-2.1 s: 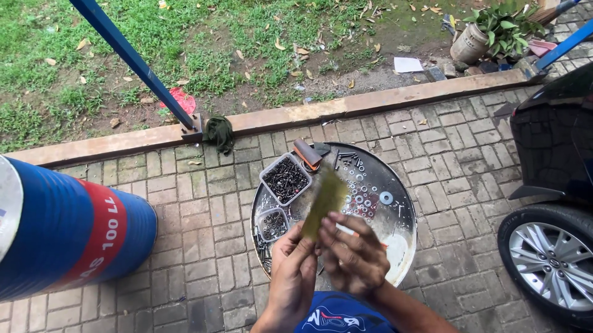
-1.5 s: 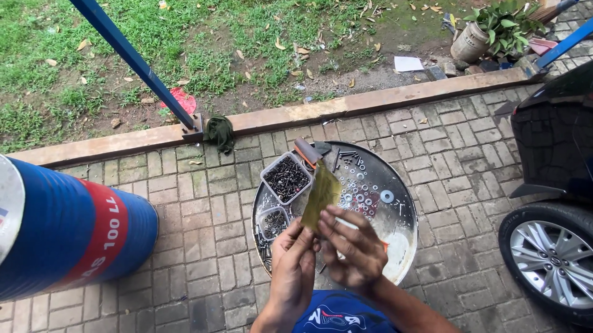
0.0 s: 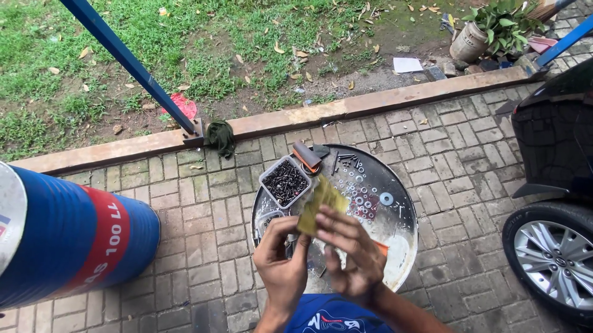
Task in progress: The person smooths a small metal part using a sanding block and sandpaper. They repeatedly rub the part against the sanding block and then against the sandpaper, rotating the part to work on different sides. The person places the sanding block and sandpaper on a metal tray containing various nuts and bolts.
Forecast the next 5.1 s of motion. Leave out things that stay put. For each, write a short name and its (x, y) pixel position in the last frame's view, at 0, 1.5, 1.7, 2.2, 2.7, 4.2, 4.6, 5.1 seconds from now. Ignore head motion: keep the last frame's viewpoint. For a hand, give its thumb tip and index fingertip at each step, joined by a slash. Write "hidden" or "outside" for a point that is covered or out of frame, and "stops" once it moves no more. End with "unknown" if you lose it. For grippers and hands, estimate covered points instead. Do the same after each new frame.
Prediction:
yellow sandpaper sheet: (322, 205) (317, 208) (319, 206) (334, 208) (328, 236) (377, 232) (386, 222) (388, 218)
left hand: (311, 229)/(306, 225) (308, 234)/(307, 224) (306, 234)/(304, 239) (320, 242)/(317, 239) (318, 257)/(312, 247) (307, 266)/(356, 260) (316, 258)/(366, 238) (328, 256)/(374, 245)
right hand: (327, 247)/(318, 233) (309, 250)/(307, 237) (312, 248)/(309, 234) (328, 247)/(325, 231) (320, 280)/(317, 266) (379, 281)/(370, 265) (389, 264)/(385, 252) (393, 258)/(387, 247)

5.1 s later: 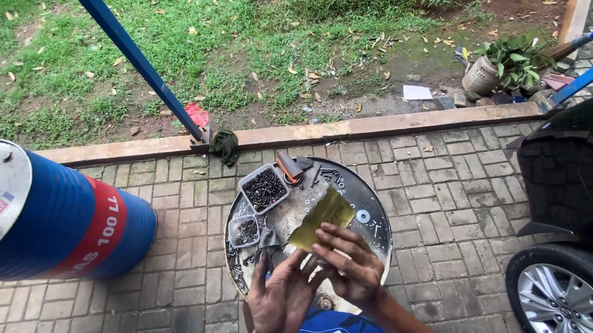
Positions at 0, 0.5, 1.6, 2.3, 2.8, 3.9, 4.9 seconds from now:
yellow sandpaper sheet: (322, 220) (308, 231) (315, 225) (297, 243) (304, 239) (302, 235) (319, 236)
left hand: (264, 253)/(311, 248) (257, 251)/(307, 230) (250, 252)/(312, 238) (251, 260)/(300, 250) (250, 256)/(302, 261) (288, 262)/(289, 275) (288, 261)/(294, 255)
right hand: (321, 261)/(316, 248) (308, 274)/(302, 261) (314, 266)/(308, 253) (301, 285)/(293, 275) (308, 279)/(301, 268) (293, 271)/(289, 256) (301, 267)/(294, 254)

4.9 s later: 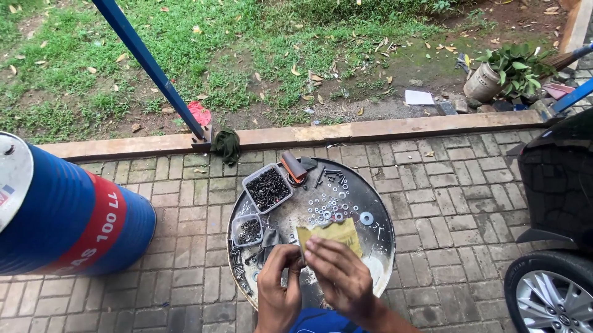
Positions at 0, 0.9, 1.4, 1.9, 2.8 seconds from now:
right hand: (312, 268)/(305, 254) (311, 269)/(304, 258) (312, 257)/(308, 247) (310, 270)/(302, 261) (330, 235)/(327, 227)

